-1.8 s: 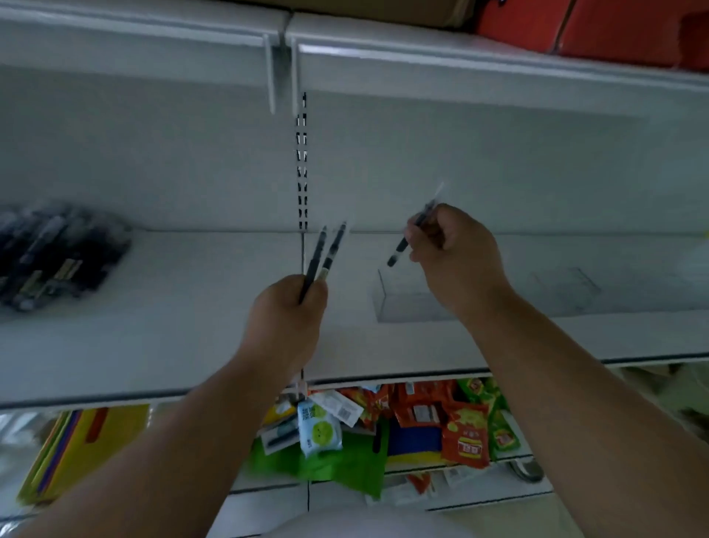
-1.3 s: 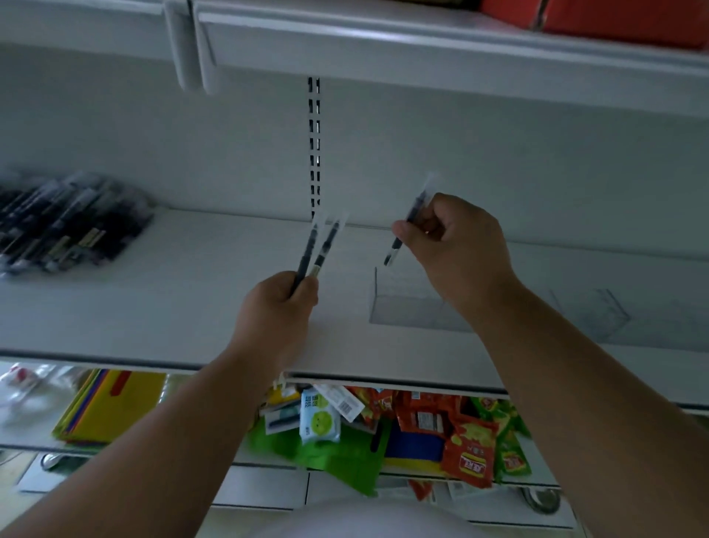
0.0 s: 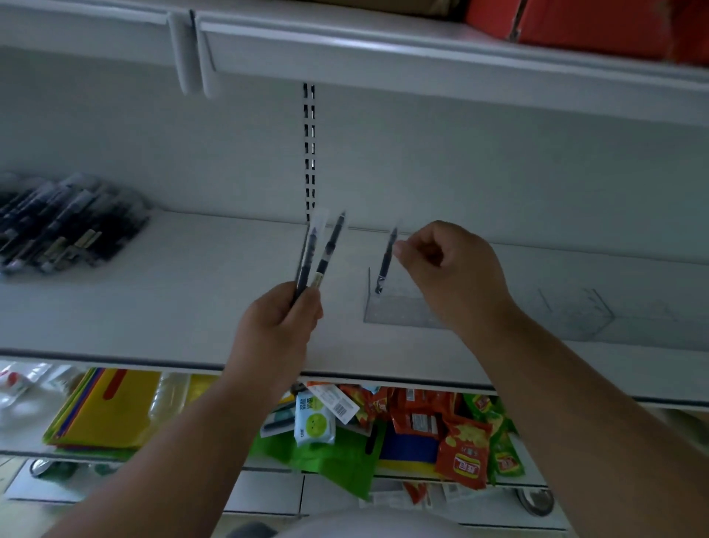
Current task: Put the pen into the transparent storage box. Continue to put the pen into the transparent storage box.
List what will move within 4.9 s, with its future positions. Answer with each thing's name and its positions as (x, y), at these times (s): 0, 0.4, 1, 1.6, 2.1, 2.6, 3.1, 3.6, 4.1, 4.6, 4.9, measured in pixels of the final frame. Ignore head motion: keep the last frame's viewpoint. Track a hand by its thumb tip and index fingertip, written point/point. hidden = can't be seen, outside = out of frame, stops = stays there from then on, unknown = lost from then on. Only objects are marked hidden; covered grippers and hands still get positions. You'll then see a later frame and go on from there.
black pen with clear cap: (331, 245) (398, 249) (407, 251) (402, 255) stops
black pen with clear cap: (307, 260) (345, 256) (324, 259) (334, 259) (448, 239) (431, 234) (413, 259) stops
left hand: (314, 294)/(314, 321) (339, 290)/(345, 320) (323, 292)/(326, 318) (335, 294)/(334, 322) (380, 288)/(380, 293) (392, 329)/(393, 292) (392, 323)/(395, 294) (381, 308)/(384, 287) (225, 327)/(229, 307) outside outside
right hand: (395, 244)/(407, 256) (406, 238)/(400, 259) (412, 241)/(412, 248) (410, 240)/(419, 252) (479, 209)/(475, 229) (443, 203)/(452, 215) (418, 255)/(433, 268) (424, 262)/(438, 261) (248, 270)/(264, 248) outside outside

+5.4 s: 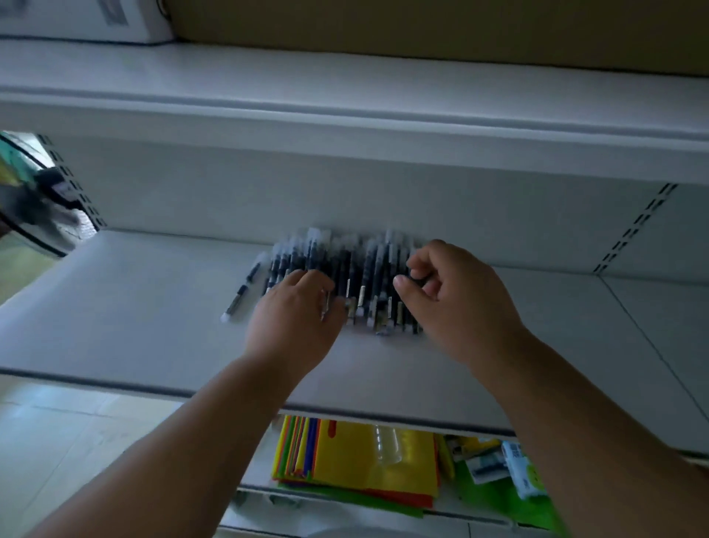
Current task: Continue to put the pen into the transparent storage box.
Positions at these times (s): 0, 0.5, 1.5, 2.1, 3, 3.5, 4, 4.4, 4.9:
black pen with clear cap: hidden hidden hidden (375, 283) outside outside outside outside outside
black pen with clear cap: hidden hidden (281, 228) (298, 247) (620, 340) outside outside outside outside
black pen with clear cap: hidden hidden (244, 238) (262, 256) (628, 356) outside outside outside outside
left hand: (337, 295)/(331, 288) (300, 274)/(268, 268) (264, 262)/(263, 279) (277, 299)/(276, 302) (606, 384)/(628, 394) outside outside outside outside
right hand: (399, 279)/(411, 274) (341, 268)/(352, 262) (365, 277)/(378, 276) (367, 292)/(377, 281) outside outside outside outside outside

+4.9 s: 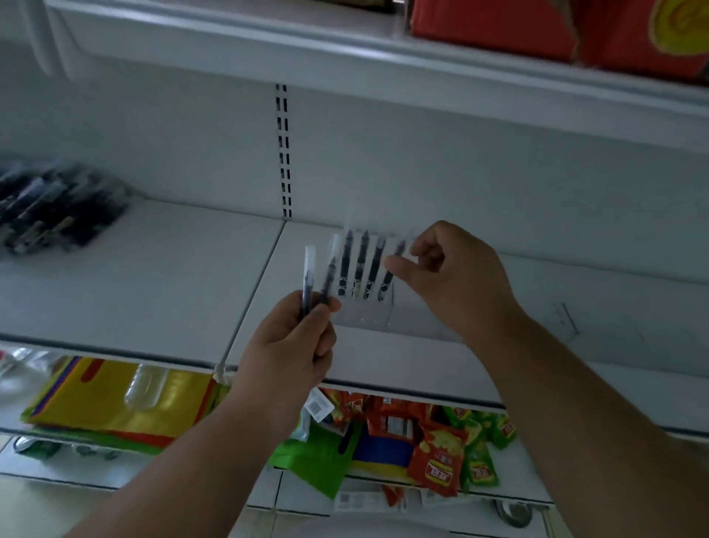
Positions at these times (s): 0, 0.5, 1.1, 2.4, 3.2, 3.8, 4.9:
black pen with clear cap: (330, 272) (429, 258) (417, 251) (407, 266) stops
black pen with clear cap: (308, 284) (317, 284) (320, 291) (423, 262) stops
left hand: (317, 313)/(337, 311) (313, 311)/(335, 322) (323, 315)/(344, 323) (359, 338)/(374, 295) (356, 341)/(373, 293) (217, 355)/(219, 324) outside
right hand: (386, 258)/(411, 258) (469, 232)/(460, 247) (427, 223)/(426, 230) (436, 234)/(434, 240) (414, 284)/(429, 277) (246, 303)/(263, 278) outside

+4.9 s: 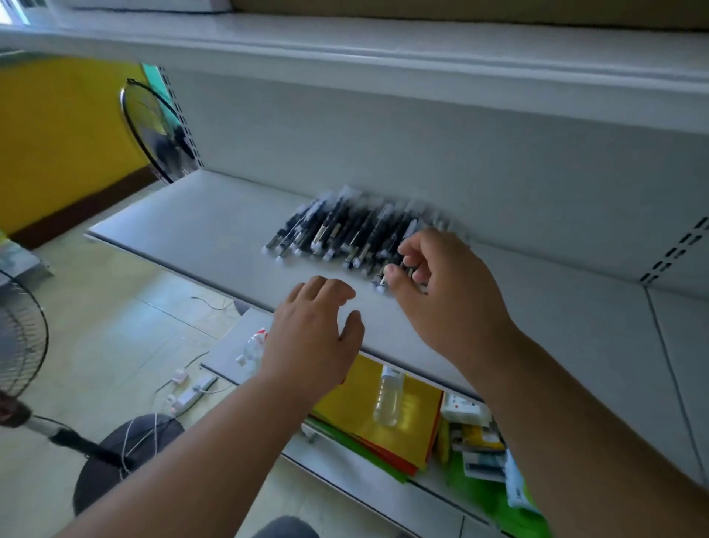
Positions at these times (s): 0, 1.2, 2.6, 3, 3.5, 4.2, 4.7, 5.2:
black pen with clear cap: hidden hidden (491, 273) outside outside outside outside outside
black pen with clear cap: hidden hidden (379, 233) (642, 384) outside outside outside outside
black pen with clear cap: hidden hidden (375, 228) (621, 364) outside outside outside outside
left hand: (355, 310)/(350, 294) (322, 225)/(317, 229) (366, 265)/(344, 278) (589, 409)/(556, 442) outside outside outside outside
right hand: (388, 267)/(400, 258) (356, 224)/(369, 218) (430, 299)/(446, 297) outside outside outside outside outside

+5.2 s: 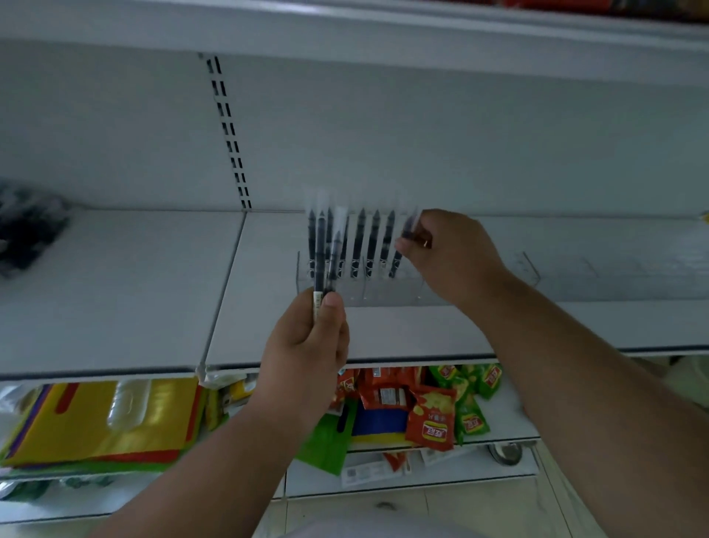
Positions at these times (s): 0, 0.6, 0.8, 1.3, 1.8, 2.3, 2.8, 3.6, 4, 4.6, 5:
black pen with clear cap: (336, 251) (387, 269) (436, 246) (427, 232) (417, 240) stops
black pen with clear cap: (320, 255) (368, 277) (342, 269) (364, 268) (370, 259) (469, 238) (446, 220) (442, 228) (430, 237) (447, 240) (447, 240)
left hand: (330, 296)/(329, 330) (364, 315)/(370, 354) (340, 310)/(352, 341) (365, 308)/(378, 337) (373, 300)/(387, 323) (414, 290)/(417, 313) (398, 308)/(389, 275) (387, 313)/(390, 272) (387, 314)/(390, 273) (382, 316)/(375, 277) (301, 386)/(293, 355)
right hand: (398, 237)/(422, 250) (385, 268)/(389, 286) (467, 223)/(460, 229) (435, 212)/(431, 219) (438, 227)/(431, 222) (479, 221)/(471, 238) (451, 213)/(447, 214) (437, 225)/(442, 228) (424, 238)/(440, 241) (429, 263)/(440, 252) (341, 316)/(342, 279)

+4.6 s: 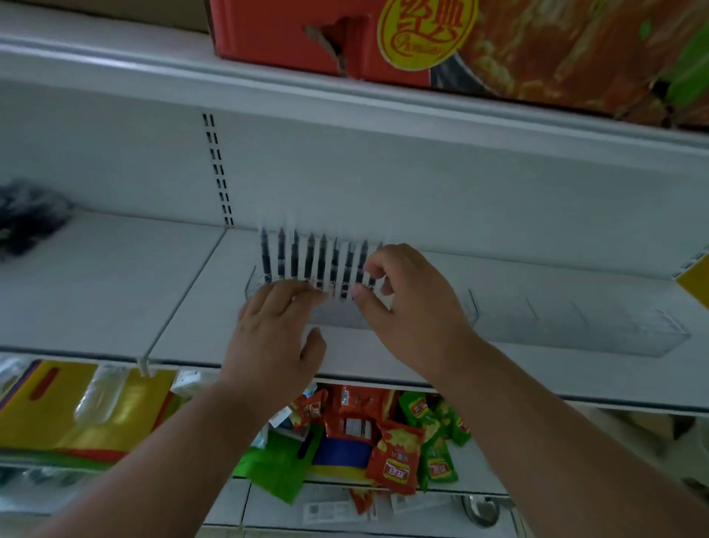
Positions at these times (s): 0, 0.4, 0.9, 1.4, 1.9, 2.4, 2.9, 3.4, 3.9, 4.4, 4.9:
left hand: (313, 330)/(317, 295) (219, 385)/(223, 357) outside outside outside outside outside outside outside outside outside
right hand: (355, 284)/(369, 275) (253, 319)/(264, 287) outside outside outside outside outside outside outside outside outside

